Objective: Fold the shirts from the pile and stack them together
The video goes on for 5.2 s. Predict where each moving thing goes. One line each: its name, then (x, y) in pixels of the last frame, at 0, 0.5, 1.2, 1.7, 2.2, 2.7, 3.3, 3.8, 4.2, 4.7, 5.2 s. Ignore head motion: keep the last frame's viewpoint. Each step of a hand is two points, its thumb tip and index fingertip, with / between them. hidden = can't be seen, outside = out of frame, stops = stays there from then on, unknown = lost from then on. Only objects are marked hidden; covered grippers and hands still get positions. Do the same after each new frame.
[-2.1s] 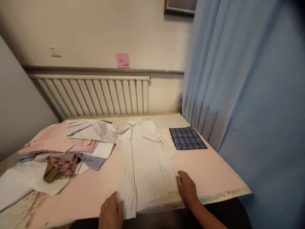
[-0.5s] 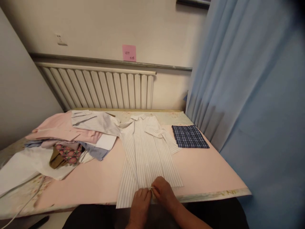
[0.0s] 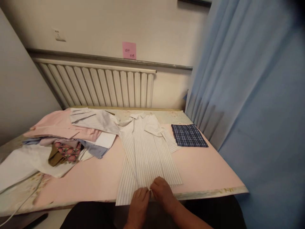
left hand: (147, 196)/(150, 193) (143, 189)/(150, 180) (142, 173)/(146, 166) (142, 171)/(145, 164) (142, 168)/(144, 167) (141, 169)/(144, 165) (145, 169)/(147, 169) (145, 169)/(147, 169) (145, 169)/(147, 169) (145, 169)/(147, 170) (145, 170)/(146, 173)
right hand: (152, 188)/(154, 192) (152, 190)/(152, 191) (154, 189)/(151, 190) (154, 189)/(152, 190) (154, 189)/(152, 190) (155, 188)/(152, 190) (155, 190)/(152, 190) (157, 191)/(152, 191) (157, 192)/(152, 191) (157, 192)/(151, 191) (151, 165)/(150, 164)

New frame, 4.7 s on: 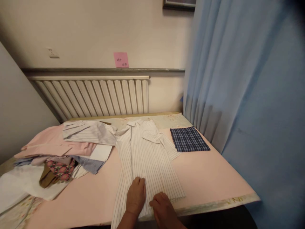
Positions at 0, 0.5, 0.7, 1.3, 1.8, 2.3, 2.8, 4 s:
white pinstriped shirt: (144, 162) (144, 163) (144, 163) (143, 163) (143, 162) (142, 162) (141, 159) (139, 158)
right hand: (157, 210)/(151, 209) (150, 177)/(148, 177) (147, 178)/(144, 176) (147, 176)/(145, 175) (147, 176)/(144, 175) (149, 174)/(144, 173) (148, 174)/(141, 169) (159, 120)/(162, 119)

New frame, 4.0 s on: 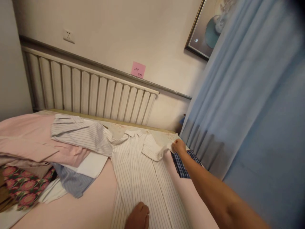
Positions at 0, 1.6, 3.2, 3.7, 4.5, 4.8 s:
white pinstriped shirt: (142, 178) (143, 178) (139, 176) (139, 178) (138, 183) (140, 182)
left hand: (145, 216)/(148, 219) (141, 198)/(139, 200) unknown
right hand: (172, 138)/(174, 137) (165, 215)/(161, 196) (89, 168)/(99, 157) unknown

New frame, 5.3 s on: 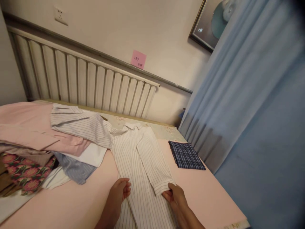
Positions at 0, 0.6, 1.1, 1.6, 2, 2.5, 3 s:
left hand: (128, 181)/(128, 180) (130, 181)/(128, 181) (124, 179)/(123, 178) (120, 178)/(118, 176) (118, 179)/(119, 177) (123, 182)/(127, 182) (127, 187)/(130, 189)
right hand: (168, 183)/(170, 182) (175, 185)/(175, 178) (152, 186)/(149, 189) (139, 201)/(139, 205) (142, 198)/(141, 202) (151, 194)/(149, 190) (132, 207)/(128, 193)

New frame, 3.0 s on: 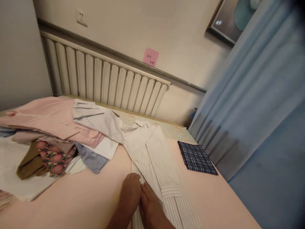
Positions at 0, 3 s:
left hand: (136, 181)/(140, 183) (121, 211)/(121, 200)
right hand: (141, 201)/(137, 187) (165, 192)/(162, 180)

